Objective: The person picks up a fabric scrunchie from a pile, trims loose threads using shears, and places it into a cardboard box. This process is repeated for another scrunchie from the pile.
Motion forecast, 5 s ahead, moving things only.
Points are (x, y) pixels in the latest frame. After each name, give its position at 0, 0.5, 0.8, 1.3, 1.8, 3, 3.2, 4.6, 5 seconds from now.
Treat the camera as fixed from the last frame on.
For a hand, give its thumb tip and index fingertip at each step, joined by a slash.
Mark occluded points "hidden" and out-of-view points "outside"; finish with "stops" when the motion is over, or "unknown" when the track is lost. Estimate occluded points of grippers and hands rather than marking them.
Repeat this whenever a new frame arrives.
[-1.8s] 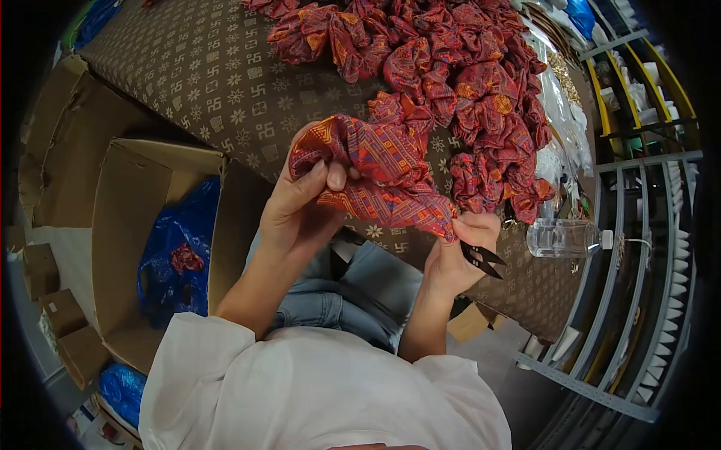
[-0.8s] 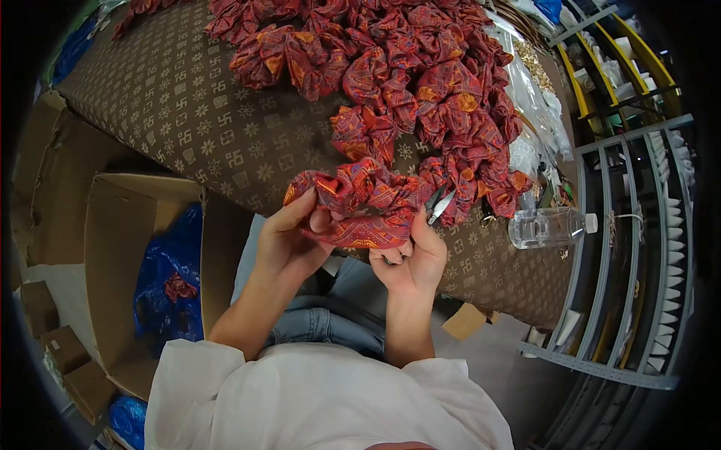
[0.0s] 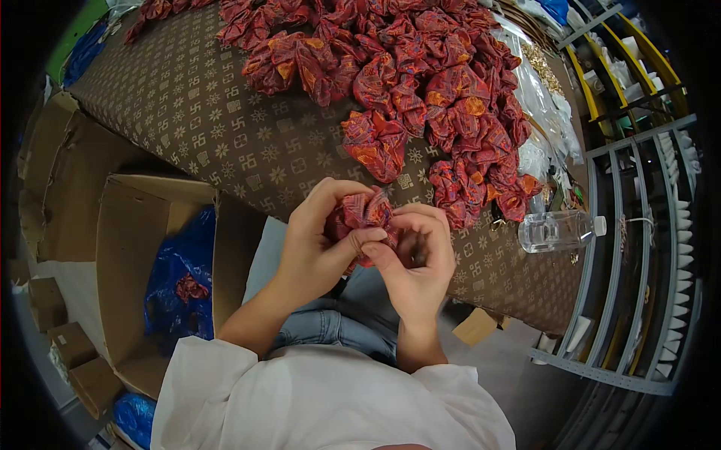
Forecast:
red patterned scrunchie: (363, 223) (379, 252) (386, 266) (395, 270) (394, 288) (385, 270) (391, 276) (382, 275) (401, 253)
black thread shears: (415, 250) (454, 221) (460, 227) (465, 253) (462, 232) (443, 259) (465, 244) (464, 233) (464, 241)
left hand: (377, 236)/(370, 190) (342, 201)/(366, 205) (364, 250)/(366, 234) (391, 257)/(387, 212) (391, 277)/(393, 262) (399, 253)/(391, 229) (401, 265)/(393, 237) (391, 261)/(380, 238) (397, 257)/(392, 219)
right hand: (372, 242)/(401, 222) (430, 248)/(422, 224) (450, 258)/(439, 246) (421, 276)/(425, 256) (434, 257)/(424, 258) (413, 247)/(420, 247) (436, 245)/(427, 251) (430, 234)/(423, 239) (418, 241)/(432, 229)

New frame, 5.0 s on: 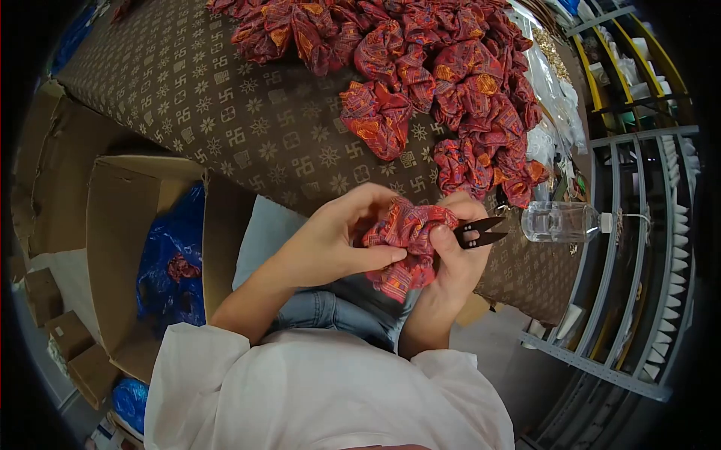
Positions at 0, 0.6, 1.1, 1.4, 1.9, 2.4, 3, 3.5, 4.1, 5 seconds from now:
red patterned scrunchie: (406, 243) (379, 252) (375, 258) (376, 273) (357, 288) (361, 280) (358, 282) (359, 289) (351, 297) (348, 296)
black thread shears: (475, 233) (476, 245) (472, 255) (459, 263) (448, 246) (440, 236) (420, 264) (408, 266) (434, 263) (433, 260)
left hand: (401, 247)/(397, 204) (388, 268)/(381, 231) (367, 270)/(364, 236) (391, 268)/(397, 221) (385, 268)/(388, 260) (383, 257)/(382, 253) (377, 253)/(378, 247) (378, 262)/(382, 255) (383, 259)/(391, 256) (378, 251)/(390, 247)
right hand: (426, 231)/(440, 218) (428, 243)/(429, 228) (431, 262)/(427, 252) (407, 259)/(414, 247) (413, 256)/(402, 254) (400, 250)/(408, 225) (404, 279)/(426, 233) (394, 276)/(408, 237) (392, 263)/(403, 242) (397, 253)/(405, 247)

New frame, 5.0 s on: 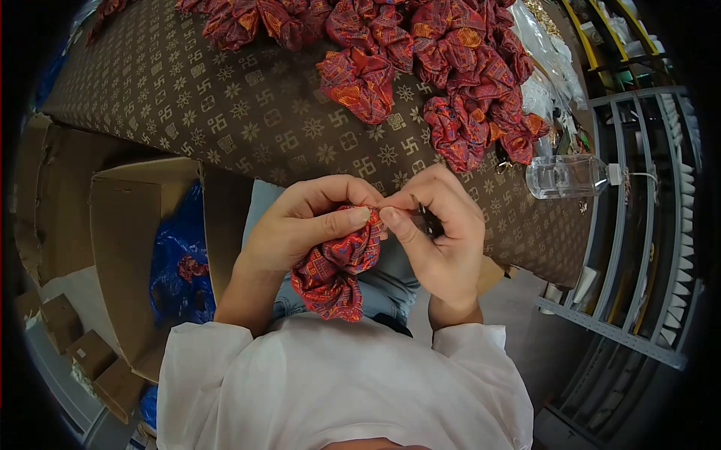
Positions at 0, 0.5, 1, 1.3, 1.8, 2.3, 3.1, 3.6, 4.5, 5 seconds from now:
red patterned scrunchie: (338, 265) (338, 263) (340, 257) (341, 260) (339, 263) (347, 261) (343, 255) (344, 260) (355, 244) (353, 248)
black thread shears: (427, 218) (439, 192) (393, 219) (387, 217) (382, 219) (387, 217) (386, 221) (387, 222) (440, 199) (408, 224)
left hand: (365, 214)/(378, 209) (359, 214)/(372, 212) (353, 207)/(368, 205) (353, 211)/(366, 206) (353, 217)/(365, 209) (355, 213)/(369, 203) (360, 222)/(364, 211) stops
right hand: (386, 213)/(395, 207) (406, 197)/(407, 186) (394, 239)/(397, 194) (389, 239)/(395, 197) (388, 239)/(392, 201) (391, 236)/(397, 204) (392, 239)/(396, 200) (392, 241)/(397, 206) (420, 207)/(412, 194) (392, 241)/(408, 198)

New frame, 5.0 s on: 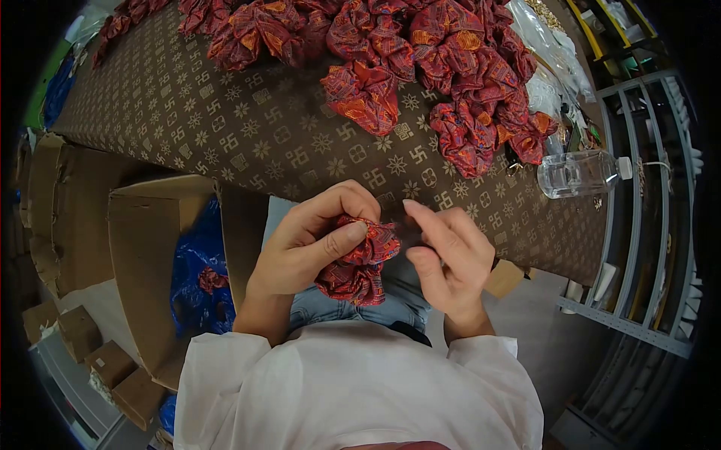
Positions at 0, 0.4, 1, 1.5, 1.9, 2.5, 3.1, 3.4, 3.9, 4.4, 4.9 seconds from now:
red patterned scrunchie: (358, 261) (330, 274) (222, 256) (177, 271) (178, 301) (191, 296) stops
black thread shears: (415, 234) (429, 193) (340, 179) (346, 156) (376, 135) (371, 158) (387, 165) (382, 162) (383, 156) (397, 144) (410, 133)
left hand: (364, 230)/(371, 228) (353, 233)/(357, 236) (294, 247)/(288, 201) (224, 248)/(219, 235) (185, 297)/(183, 295) (201, 228)/(193, 218) (345, 63)/(310, 11) outside outside outside outside
right hand: (400, 252)/(413, 209) (403, 206)/(400, 209) (302, 199)/(306, 185) (312, 189)/(309, 177) (350, 156)/(352, 148) (344, 165)/(348, 159) (356, 169)/(360, 165) (355, 169)/(356, 165) (343, 147)/(341, 146) (343, 83)/(340, 81) (349, 89)/(345, 87)

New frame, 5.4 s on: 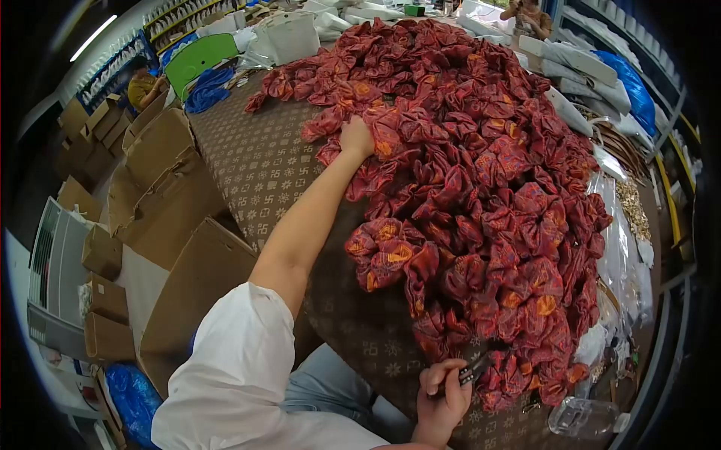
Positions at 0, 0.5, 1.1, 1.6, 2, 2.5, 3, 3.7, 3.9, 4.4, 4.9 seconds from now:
black thread shears: (469, 372) (458, 381) (454, 380) (455, 380) (453, 379) (451, 383) (452, 382) (462, 383) (470, 387) (479, 389) (478, 407)
red patterned scrunchie: (440, 331) (440, 331) (440, 331) (440, 331) (440, 331) (440, 331) (440, 331) (440, 331) (446, 336) (409, 348) (395, 370)
bunch of red patterned scrunchies: (360, 130) (335, 160) (355, 153) (349, 170) (339, 179) stops
left hand: (372, 132)/(360, 120) (342, 171)/(342, 140) (330, 171)/(335, 157) (316, 196)/(300, 171) outside outside outside outside (428, 363)/(442, 361) (387, 381)/(411, 354) (408, 403)/(415, 372)
right hand: (458, 369)/(454, 362) (449, 373)/(443, 369) (446, 371)/(441, 368) (444, 375)/(439, 369) (446, 370)/(440, 368) (445, 375)/(438, 371) (446, 376)/(440, 372) (456, 376)/(449, 371) (465, 377)/(460, 371) (465, 383)/(459, 372) (426, 406)/(452, 389)

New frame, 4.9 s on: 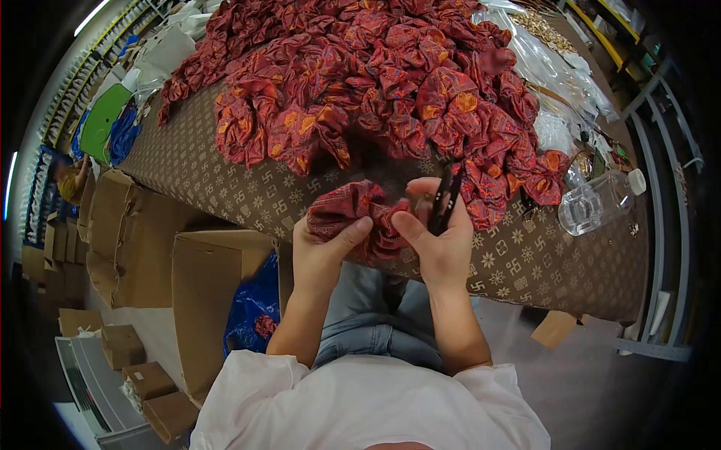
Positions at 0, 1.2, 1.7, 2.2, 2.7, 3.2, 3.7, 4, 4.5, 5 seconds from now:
black thread shears: (445, 198) (472, 220) (492, 226) (504, 233) (455, 227) (503, 218) (480, 226) (469, 235) (491, 239) (514, 231)
red patterned scrunchie: (358, 220) (413, 232) (421, 247) (426, 257) (410, 232) (415, 237) (435, 246) (422, 238) (429, 255) (439, 237)
left hand: (372, 227)/(361, 196) (406, 247)/(392, 172) (393, 216)/(408, 221) (394, 246)/(407, 225) (408, 224)/(402, 206) (342, 210)/(372, 208) (432, 269)/(432, 210) (419, 241)/(418, 217) (416, 239)/(415, 179) (428, 246)/(429, 209)
right hand: (389, 219)/(407, 194) (439, 234)/(439, 212) (459, 241)/(458, 228) (455, 246)/(463, 246) (406, 247)/(431, 212) (482, 228)/(467, 203) (426, 247)/(436, 226) (444, 238)/(453, 224) (456, 242)/(459, 235) (475, 233)/(476, 212)

